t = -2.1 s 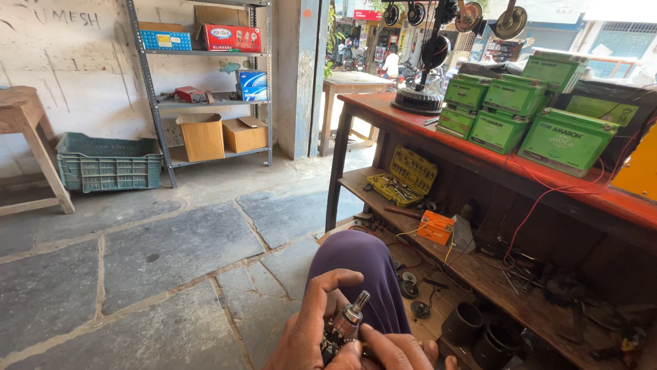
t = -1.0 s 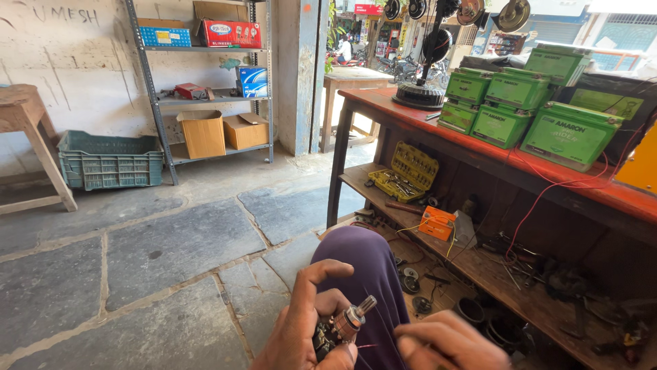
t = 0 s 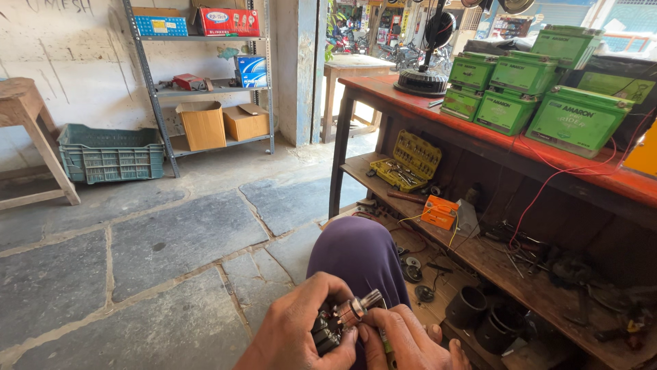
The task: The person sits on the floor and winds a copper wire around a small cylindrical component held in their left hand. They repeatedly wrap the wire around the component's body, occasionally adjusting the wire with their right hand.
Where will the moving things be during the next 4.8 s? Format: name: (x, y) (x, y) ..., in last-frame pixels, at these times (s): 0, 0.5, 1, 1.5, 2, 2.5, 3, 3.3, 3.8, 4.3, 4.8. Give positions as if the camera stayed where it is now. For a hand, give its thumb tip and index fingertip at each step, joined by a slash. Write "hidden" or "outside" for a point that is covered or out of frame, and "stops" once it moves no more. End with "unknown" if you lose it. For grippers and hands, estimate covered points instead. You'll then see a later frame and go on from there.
small cylindrical motor armature: (337, 323) (330, 323) (329, 314) (328, 311) (323, 308) (323, 306) (320, 300) (322, 297) (323, 301) (320, 301) (314, 298)
thin copper wire: (359, 326) (355, 323) (360, 318) (355, 320) (350, 322) (353, 318) (356, 315) (358, 311) (357, 315) stops
flat brass-coloured utility knife: (386, 343) (391, 343) (392, 331) (366, 324) (359, 327) (365, 328) (425, 310) (399, 324) (391, 327) (420, 313) (442, 309)
left hand: (353, 333)/(346, 300) (341, 332)/(342, 299) (352, 327)/(344, 287) (349, 325)/(342, 285) (349, 327)/(341, 283) (345, 326)/(341, 283) (338, 323)/(337, 284) stops
right hand: (369, 329)/(371, 310) (370, 330)/(372, 319) (387, 327)/(393, 315) (373, 320)/(375, 305) (368, 330)/(373, 315) (369, 325)/(375, 313) (406, 295)/(409, 288) (394, 313)/(398, 303) (380, 318)/(384, 308) (407, 302)/(409, 292) (433, 293)/(438, 278)

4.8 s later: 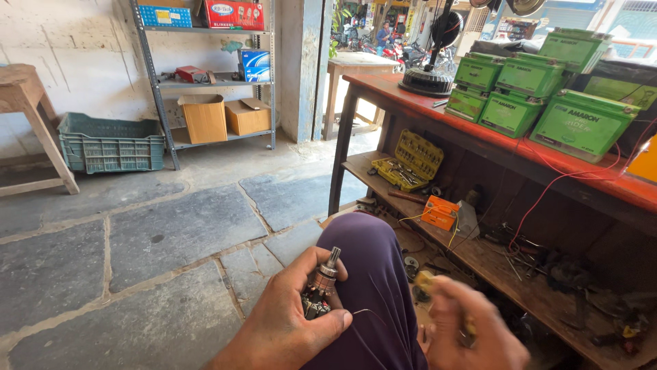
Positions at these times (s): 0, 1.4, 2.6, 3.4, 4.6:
small cylindrical motor armature: (320, 291) (337, 321) (349, 339) (321, 302) (319, 293)
thin copper wire: (363, 311) (381, 340) hidden hidden hidden
flat brass-coloured utility knife: (447, 306) hidden hidden (370, 322) (370, 312)
left hand: (345, 316)/(343, 281) (371, 340)/(363, 292) (376, 337)/(375, 311) (348, 315)/(337, 270) (352, 312)/(338, 275)
right hand: (438, 291)/(443, 276) (398, 331)/(398, 346) (388, 333)/(380, 346) (378, 325)/(379, 313) (377, 321)/(382, 309)

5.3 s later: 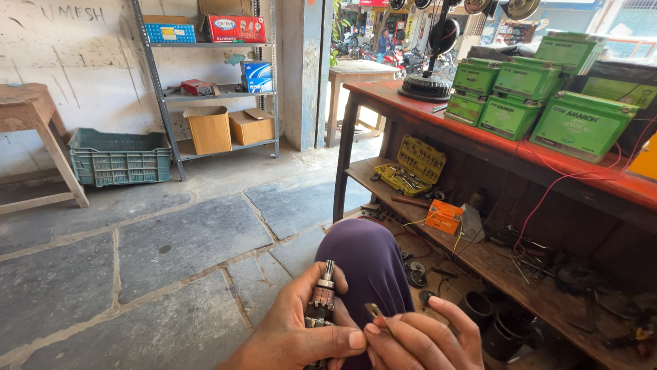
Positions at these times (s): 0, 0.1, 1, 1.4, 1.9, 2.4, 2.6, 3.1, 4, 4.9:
small cylindrical motor armature: (320, 310) (321, 314) (329, 351) hidden hidden hidden (300, 307) (432, 333) (618, 346) (544, 331)
thin copper wire: hidden hidden (369, 354) (386, 356) (364, 340) (350, 330) (347, 327) (469, 364) (645, 355) (571, 354)
flat brass-coloured utility knife: (380, 318) (382, 322) (379, 328) (403, 328) (326, 324) outside hidden hidden hidden hidden
left hand: (358, 331)/(346, 285) (358, 335)/(346, 290) (368, 357)/(336, 276) (369, 362)/(370, 349) (386, 322)/(385, 315) (441, 342)/(434, 327) (311, 304)/(312, 285) (444, 367)/(439, 314) (621, 304)/outside (574, 353)/(549, 291)
right hand: (370, 342)/(375, 329) (372, 341)/(378, 332) (377, 339)/(379, 334) (394, 351)/(401, 339) (422, 330)/(423, 328) outside outside outside outside/(643, 299) (579, 352)/(591, 329)

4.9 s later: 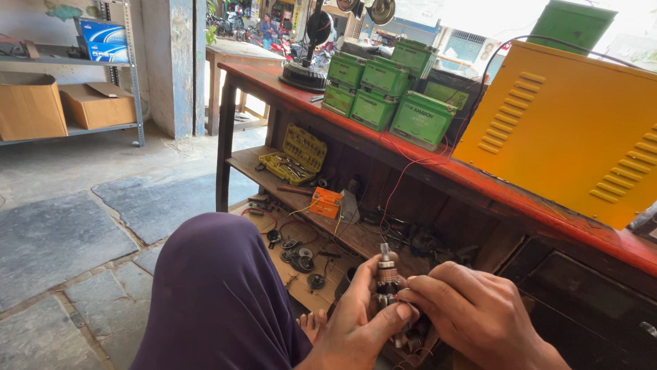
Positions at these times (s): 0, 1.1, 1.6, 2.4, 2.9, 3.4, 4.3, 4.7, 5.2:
small cylindrical motor armature: (387, 288) (371, 299) (374, 303) (377, 307) (374, 306) (383, 307) (379, 301) (382, 304) (385, 295)
thin copper wire: (402, 302) (386, 304) (391, 307) (394, 307) (394, 309) (405, 301) (389, 301) (391, 306) (399, 297)
left hand: (404, 301)/(392, 255) (363, 305)/(387, 279) (358, 293)/(384, 264) (361, 298)/(382, 271) (357, 298)/(380, 267) (372, 306)/(392, 276) (366, 297)/(389, 268) (374, 280)/(396, 273) (371, 292)/(394, 259)
right hand: (407, 300)/(414, 281) (401, 310)/(400, 292) (408, 316)/(406, 302) (412, 316)/(414, 302) (410, 323)/(412, 309) (419, 305)/(419, 292) (406, 325)/(403, 301) (411, 331)/(405, 302) (411, 303)/(412, 291)

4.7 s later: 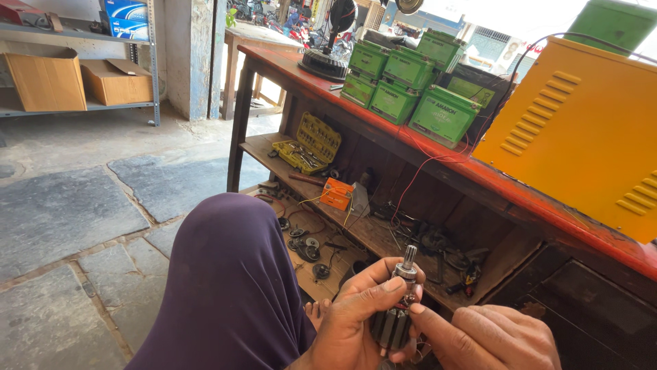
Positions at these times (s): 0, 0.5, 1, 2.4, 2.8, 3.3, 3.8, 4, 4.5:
small cylindrical motor armature: (398, 303) (401, 295) (402, 289) (390, 297) (386, 300) (391, 299) (397, 295) (392, 289) (379, 271)
thin copper wire: (408, 306) (415, 297) (417, 297) (401, 308) (399, 309) (407, 307) (413, 307) (407, 307) (399, 307)
left hand: (391, 279)/(414, 273) (388, 290)/(411, 258) (394, 299)/(412, 270) (384, 295)/(397, 260) (377, 294)/(402, 284) (376, 263)/(403, 270) (385, 278)/(409, 272) (379, 273)/(403, 263) (359, 252)/(393, 236)
right hand: (426, 332)/(422, 303) (427, 305)/(428, 292) (431, 303)/(432, 294) (413, 318)/(414, 303) (417, 319)/(412, 306) (418, 318)/(418, 305) (427, 309)/(426, 300) (417, 312)/(418, 304) (409, 319)/(409, 304)

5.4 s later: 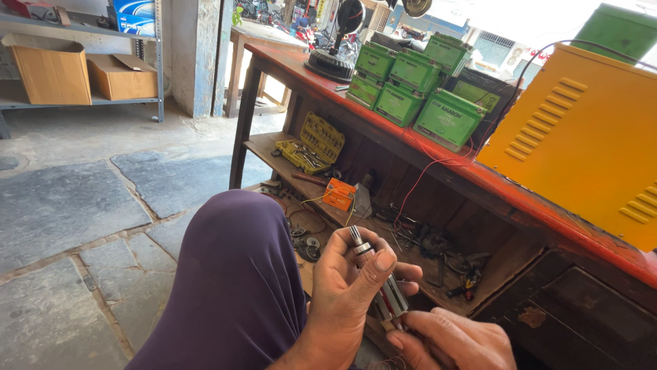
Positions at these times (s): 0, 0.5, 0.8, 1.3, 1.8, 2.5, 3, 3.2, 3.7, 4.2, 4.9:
small cylindrical motor armature: (379, 282) (388, 276) (392, 283) (406, 306) (418, 302) (422, 297) (410, 298) (408, 299) (402, 299) (405, 295) (404, 290)
thin copper wire: (395, 323) (409, 319) (408, 331) (422, 303) (424, 301) (431, 293) (425, 307) (423, 308) (423, 304) (418, 301) (415, 299)
left hand: (386, 254)/(378, 245) (391, 266)/(384, 220) (400, 261)/(395, 228) (420, 281)/(414, 294) (426, 312)/(425, 268) (414, 302)/(434, 262) (398, 293)/(423, 285) (393, 294)/(422, 294) (358, 273)/(424, 288) (387, 279)/(420, 282) (387, 274)/(421, 279)
right hand: (393, 338)/(405, 322) (411, 329)/(419, 316) (413, 336)/(415, 326) (430, 312)/(433, 299) (431, 310)/(431, 296) (439, 303)/(444, 292) (429, 316)/(439, 303) (430, 316)/(435, 303) (430, 311)/(430, 302) (428, 311)/(426, 292) (427, 309)/(429, 291)

